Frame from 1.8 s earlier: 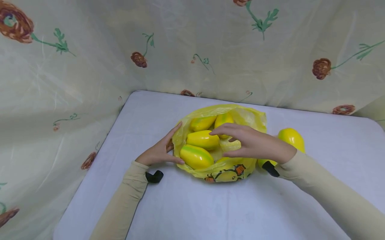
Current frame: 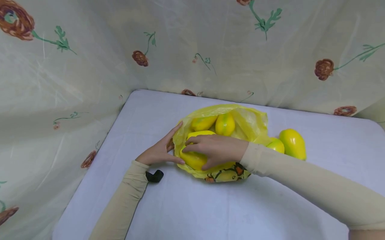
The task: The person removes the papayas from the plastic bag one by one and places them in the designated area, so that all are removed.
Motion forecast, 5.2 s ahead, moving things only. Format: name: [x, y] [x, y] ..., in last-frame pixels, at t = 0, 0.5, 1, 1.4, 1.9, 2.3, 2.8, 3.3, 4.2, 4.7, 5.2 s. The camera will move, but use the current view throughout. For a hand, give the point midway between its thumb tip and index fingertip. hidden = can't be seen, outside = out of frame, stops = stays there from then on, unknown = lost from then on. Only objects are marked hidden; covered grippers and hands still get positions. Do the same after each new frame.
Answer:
yellow papaya with green stripe: [196, 158] [195, 158] [195, 158] [195, 158] [196, 154] [201, 151] [210, 146] [218, 144] [237, 144] [244, 145] [254, 146]
right hand: [197, 158] [196, 158] [196, 158] [196, 157] [197, 152] [201, 149] [210, 145] [219, 143] [239, 142] [245, 144] [255, 145]

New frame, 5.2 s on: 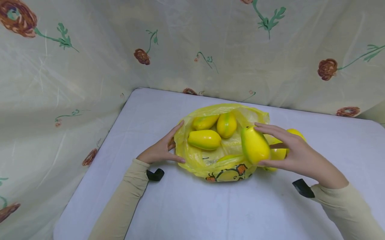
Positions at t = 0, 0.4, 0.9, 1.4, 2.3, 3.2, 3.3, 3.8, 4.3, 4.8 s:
yellow papaya with green stripe: [256, 146] [263, 147] [274, 149] [281, 153] [291, 162] [298, 172] [298, 172] [300, 176] stops
right hand: [256, 144] [263, 145] [273, 146] [280, 151] [287, 158] [294, 167] [294, 168] [296, 172] [295, 176] [295, 175]

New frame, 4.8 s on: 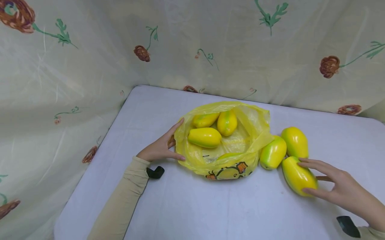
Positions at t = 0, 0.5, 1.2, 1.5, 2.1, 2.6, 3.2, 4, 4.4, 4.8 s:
yellow papaya with green stripe: [300, 176] [297, 176] [286, 181] stops
right hand: [295, 173] [296, 171] [298, 167] [296, 163] [287, 159] [280, 154] [264, 148] [245, 145] [237, 145] [229, 143]

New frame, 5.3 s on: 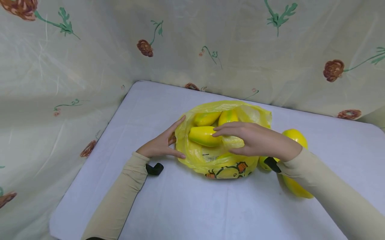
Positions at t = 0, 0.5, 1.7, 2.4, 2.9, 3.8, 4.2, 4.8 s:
yellow papaya with green stripe: [205, 136] [205, 136] [205, 139] [205, 140] [206, 139] [215, 135] [222, 136] [233, 139]
right hand: [224, 142] [216, 139] [205, 141] [205, 141] [207, 141] [216, 137] [223, 137] [234, 140]

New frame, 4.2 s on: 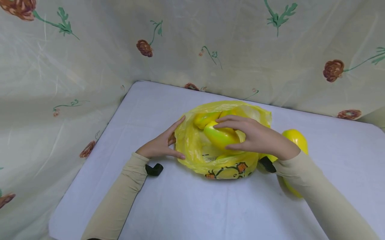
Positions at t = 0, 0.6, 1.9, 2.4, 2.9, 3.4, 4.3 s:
yellow papaya with green stripe: [221, 137] [233, 139] [256, 150] [260, 154] [267, 158] [271, 166] [270, 177]
right hand: [222, 138] [233, 140] [255, 151] [260, 155] [266, 159] [269, 166] [268, 176]

